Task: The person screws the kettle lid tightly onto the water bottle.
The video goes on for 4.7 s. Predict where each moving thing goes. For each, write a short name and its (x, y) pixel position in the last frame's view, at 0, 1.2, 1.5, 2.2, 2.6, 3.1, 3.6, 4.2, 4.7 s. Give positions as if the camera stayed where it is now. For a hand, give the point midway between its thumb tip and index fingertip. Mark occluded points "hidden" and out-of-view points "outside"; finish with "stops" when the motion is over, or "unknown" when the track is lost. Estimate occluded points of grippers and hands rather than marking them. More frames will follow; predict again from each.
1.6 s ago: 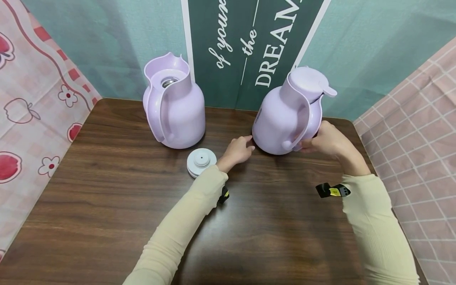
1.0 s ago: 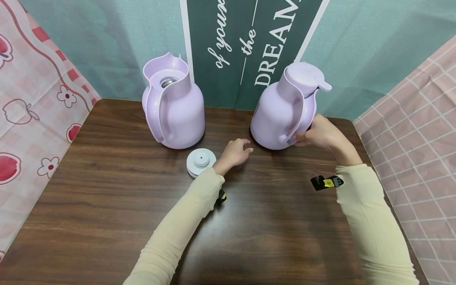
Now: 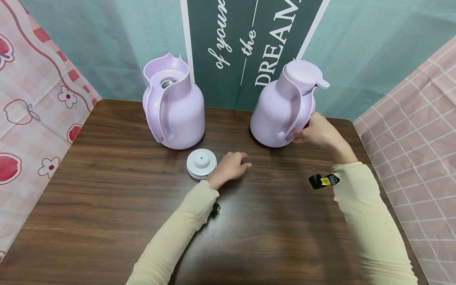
left hand: (254, 160) (248, 174) (245, 173) (226, 170) (206, 165) (180, 159) (160, 147) (161, 143) (165, 139)
right hand: (298, 130) (298, 140) (296, 149) (279, 164) (268, 173) (259, 179) (256, 182) (252, 183) (249, 185)

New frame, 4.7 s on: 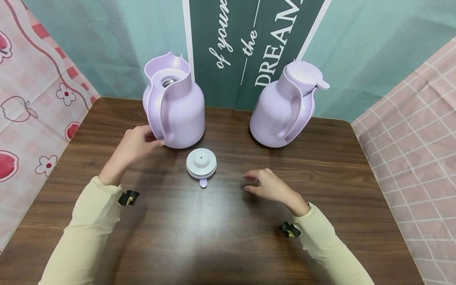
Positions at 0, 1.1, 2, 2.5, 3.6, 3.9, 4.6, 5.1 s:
lilac thermos jug with handle: (175, 106) (176, 106) (178, 106) (187, 106) (209, 108) (214, 109) (223, 115) (228, 117)
left hand: (165, 138) (163, 137) (170, 136) (179, 137) (202, 138) (206, 140) (215, 147) (220, 152)
right hand: (249, 184) (248, 183) (251, 184) (253, 183) (260, 183) (262, 182) (266, 177) (268, 176)

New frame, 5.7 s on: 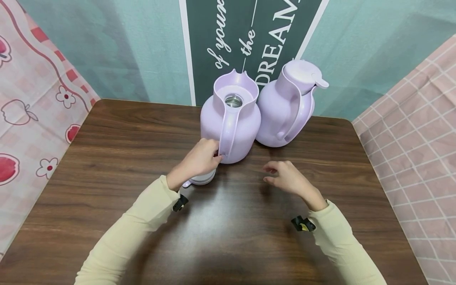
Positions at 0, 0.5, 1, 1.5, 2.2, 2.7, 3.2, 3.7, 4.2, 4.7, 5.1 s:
lilac thermos jug with handle: (231, 121) (234, 125) (239, 128) (241, 131) stops
left hand: (223, 158) (229, 162) (236, 168) (240, 172) (245, 175) (238, 172) (218, 166) (211, 169) (210, 171) stops

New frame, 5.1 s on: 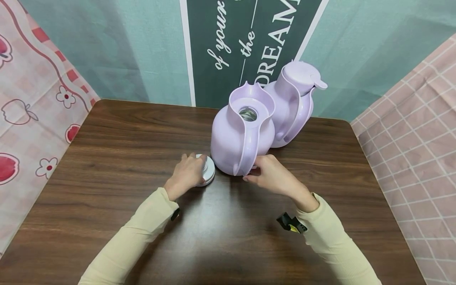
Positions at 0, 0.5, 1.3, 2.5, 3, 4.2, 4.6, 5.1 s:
white and lilac thermos lid: (202, 169) (202, 169) (201, 165) (197, 153) (195, 145) (201, 110) (206, 99) (222, 85)
left hand: (208, 173) (209, 172) (208, 164) (198, 153) (194, 147) (201, 113) (206, 102) (222, 86)

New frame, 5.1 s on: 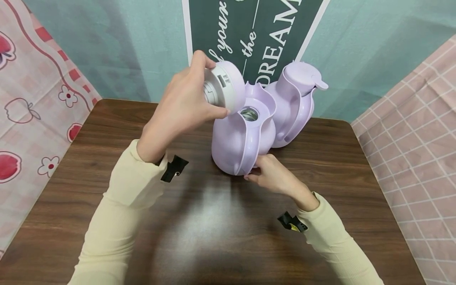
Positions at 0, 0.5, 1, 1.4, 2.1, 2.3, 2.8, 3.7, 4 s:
white and lilac thermos lid: (224, 87) (234, 78) (250, 75) (256, 81) (258, 91) (257, 93) (257, 93) stops
left hand: (224, 87) (232, 76) (248, 74) (256, 78) (258, 86) (257, 87) (258, 88) (258, 87) (258, 83)

